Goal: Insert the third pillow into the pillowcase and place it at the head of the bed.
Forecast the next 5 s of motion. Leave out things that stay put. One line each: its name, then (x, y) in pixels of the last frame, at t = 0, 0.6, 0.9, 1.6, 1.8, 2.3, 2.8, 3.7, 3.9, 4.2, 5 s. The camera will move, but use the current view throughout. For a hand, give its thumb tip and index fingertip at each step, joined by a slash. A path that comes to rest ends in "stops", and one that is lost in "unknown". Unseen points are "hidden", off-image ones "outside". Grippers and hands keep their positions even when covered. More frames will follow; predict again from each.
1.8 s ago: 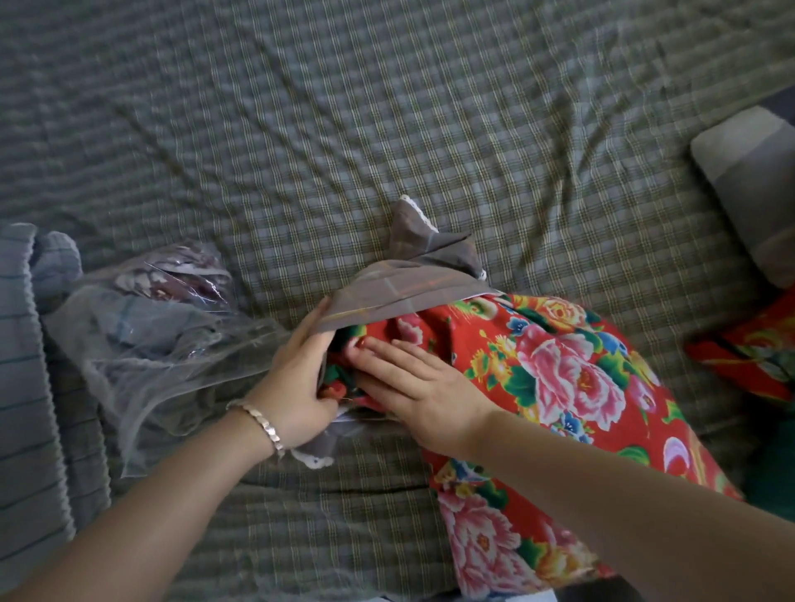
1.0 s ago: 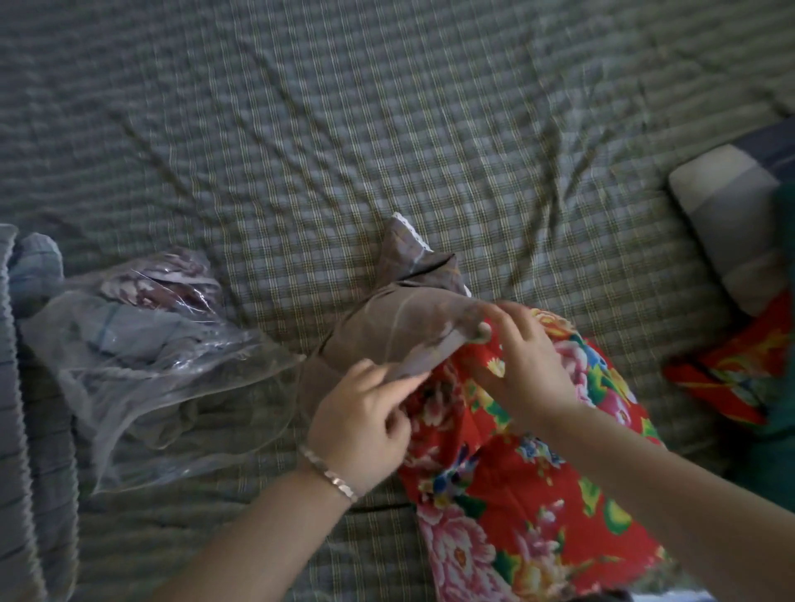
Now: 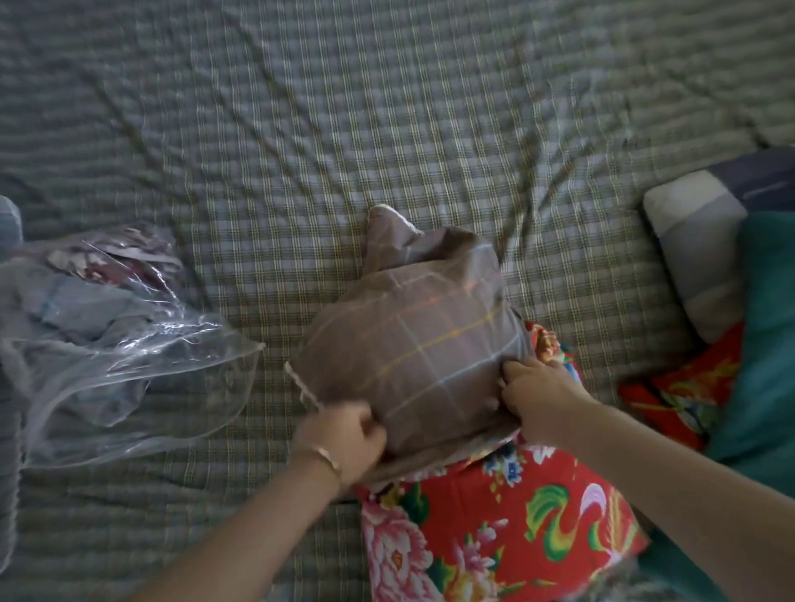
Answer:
red floral pillow: (491, 496) (491, 496) (491, 496) (491, 496) (491, 496) (491, 496) (491, 496) (491, 496) (491, 496) (491, 496) (469, 479)
gray plaid pillowcase with lace trim: (410, 348) (426, 341) (438, 341) (441, 358) (444, 343) (427, 338) (430, 344) (373, 362) (394, 305) (467, 278) (437, 273)
left hand: (382, 418)/(375, 420) (364, 333)/(354, 346) (384, 336)/(374, 343) (363, 358)/(348, 372) (402, 361)/(385, 378) (348, 388)/(330, 387) (376, 311)/(350, 286) (303, 366)/(290, 364) (288, 279)/(267, 272) (398, 291)/(401, 284) (367, 367)/(369, 377)
right hand: (514, 407)/(500, 393) (517, 411)/(509, 409) (533, 427)/(521, 425) (522, 470)/(505, 458) (487, 414)/(489, 356) (489, 347)/(506, 343) (470, 408)/(485, 408) (494, 269)/(472, 286) (555, 298)/(545, 305) (569, 357)/(552, 347) (500, 402)/(545, 395)

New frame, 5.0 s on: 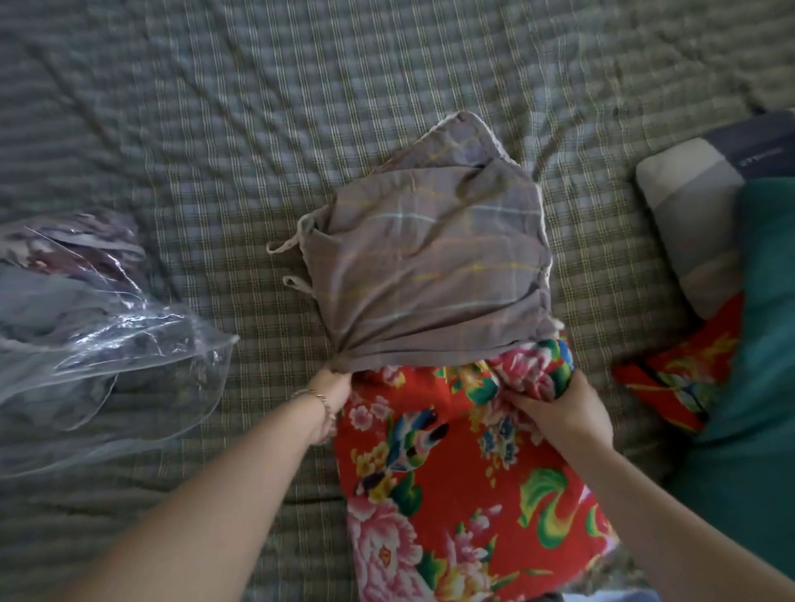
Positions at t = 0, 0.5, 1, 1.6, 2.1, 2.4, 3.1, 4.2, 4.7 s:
red floral pillow: (466, 472) (457, 487) outside hidden hidden hidden outside outside hidden
gray plaid pillowcase with lace trim: (429, 254) (436, 246) (435, 283) (437, 381) (493, 364) (492, 378) (461, 440) outside (540, 485)
left hand: (357, 356)/(360, 367) (394, 366)/(420, 380) (263, 351)/(272, 369) (314, 454)/(301, 468) (365, 424)/(338, 388) (413, 571)/(402, 574) (311, 535)/(296, 572) outside (308, 573)/(331, 549)
right hand: (499, 389)/(546, 380) (396, 420)/(456, 388) outside unknown

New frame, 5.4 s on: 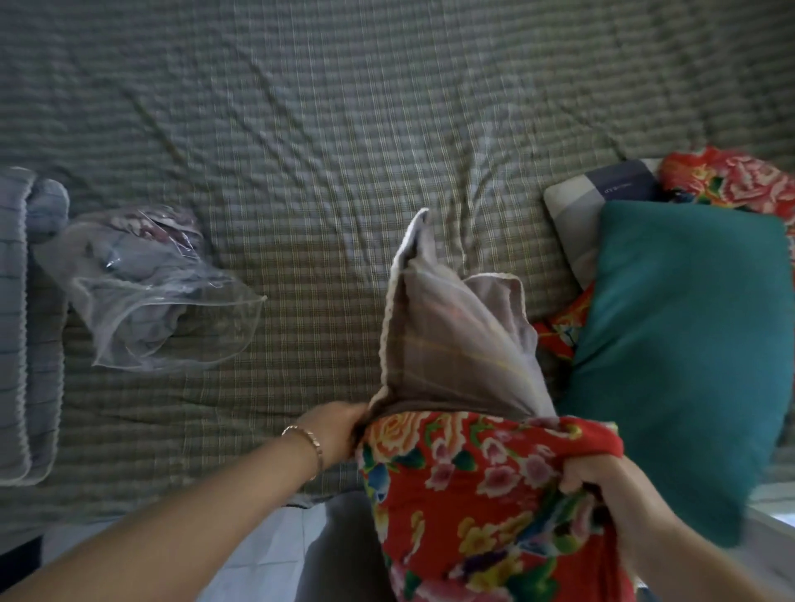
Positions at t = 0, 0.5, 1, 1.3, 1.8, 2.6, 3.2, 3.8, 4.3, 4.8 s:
red floral pillow: (491, 503) (429, 440) (417, 437) (405, 428) (405, 428) (390, 366) (382, 365) (378, 371) (383, 363) (394, 404)
gray plaid pillowcase with lace trim: (453, 341) (404, 294) (378, 316) (366, 309) (364, 325) (310, 294) (303, 296) (295, 292) (312, 295) (340, 270)
left hand: (371, 427)/(376, 421) (319, 375)/(333, 367) (330, 318)/(321, 308) (320, 320)/(312, 323) (384, 294)/(370, 285) (276, 262)/(267, 264) (277, 263)/(271, 262) (264, 269)/(263, 272) (220, 249)/(212, 250) (339, 329)/(333, 322)
right hand: (566, 503)/(571, 518) (441, 440)/(443, 417) (386, 427)/(387, 412) (370, 334)/(384, 306) (378, 392)/(387, 381) (380, 309)/(378, 313) (394, 297)/(394, 311) (365, 284)/(353, 302) (425, 301)/(415, 304) (401, 293)/(389, 307)

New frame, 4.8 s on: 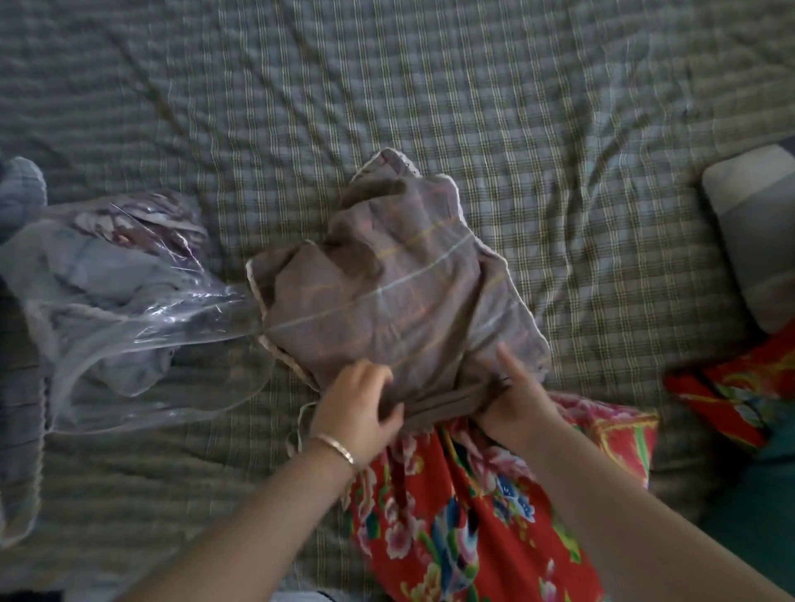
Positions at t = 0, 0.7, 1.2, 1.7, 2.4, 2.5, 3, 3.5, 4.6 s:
red floral pillow: (472, 503) (472, 503) (476, 504) outside (514, 462) stops
gray plaid pillowcase with lace trim: (397, 304) (384, 314) (365, 333) (343, 363) (505, 277) (491, 278) (493, 292) (503, 307) (538, 323)
left hand: (397, 399)/(387, 385) (318, 421)/(327, 412) (321, 438)/(326, 448) (608, 373)/(589, 437) (440, 282)/(429, 273) (438, 286)/(429, 286) (446, 363)/(432, 348) (421, 293)/(415, 302) (499, 164)/(492, 153)
right hand: (486, 342)/(463, 355) (475, 399)/(466, 420) (409, 506)/(413, 491) (552, 490)/(528, 546) (546, 271)/(551, 252) (532, 276)/(539, 262) (555, 343)/(565, 332) (612, 363)/(601, 363) (650, 451)/(672, 474)

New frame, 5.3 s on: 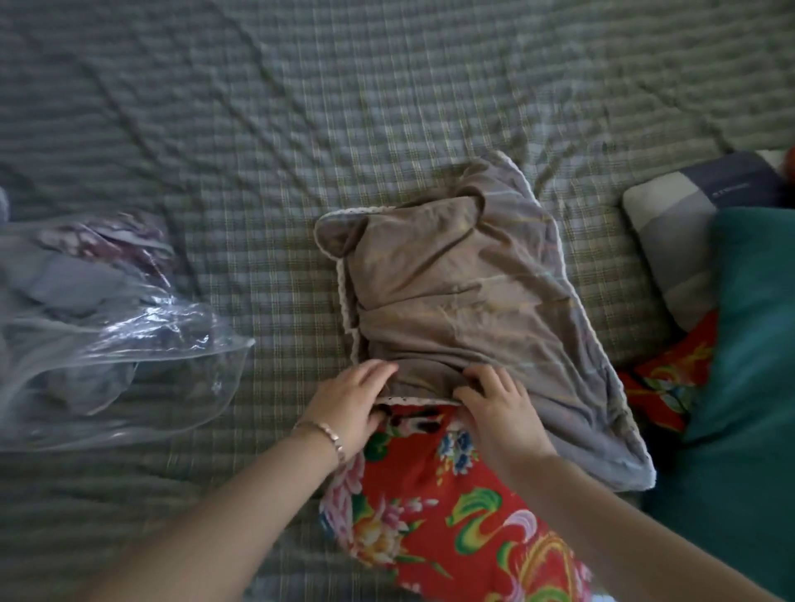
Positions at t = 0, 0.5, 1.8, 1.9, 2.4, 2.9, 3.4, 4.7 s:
gray plaid pillowcase with lace trim: (472, 310) (438, 377) (451, 355) (451, 350) (450, 353) (447, 356) (454, 352) (452, 344)
left hand: (383, 396)/(394, 355) (342, 576)/(334, 593) (396, 319)/(383, 324) (381, 309)/(367, 319) (381, 322)/(372, 335) (364, 328)/(360, 335) (436, 242)/(428, 240) (353, 358)/(351, 366)
right hand: (458, 426)/(456, 402) (423, 591)/(451, 582) (489, 307)/(498, 299) (491, 307)/(503, 304) (518, 305)/(538, 302) (509, 323)/(522, 330) (536, 312)/(542, 343) (425, 368)/(436, 375)

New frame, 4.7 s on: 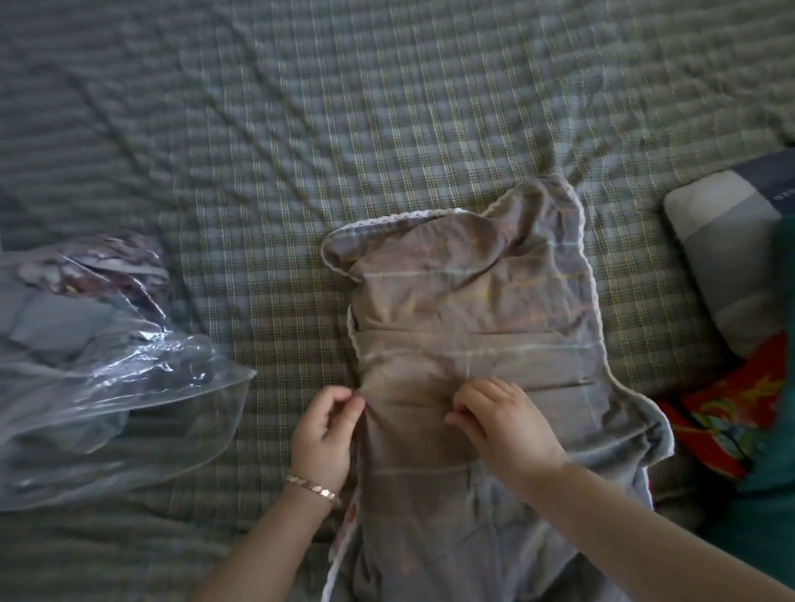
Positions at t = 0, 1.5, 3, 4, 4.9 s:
red floral pillow: (345, 528) (336, 554) (504, 554) (481, 567) (481, 567)
gray plaid pillowcase with lace trim: (478, 379) (464, 410) (433, 295) (430, 306) (440, 375)
left hand: (367, 394)/(364, 405) (344, 333)/(328, 355) (413, 454)/(394, 431) (426, 444)/(412, 431) (348, 555)/(346, 553)
right hand: (447, 408)/(459, 412) outside/(416, 517) (576, 437)/(553, 426) (494, 412)/(489, 387) (620, 533)/(608, 503)

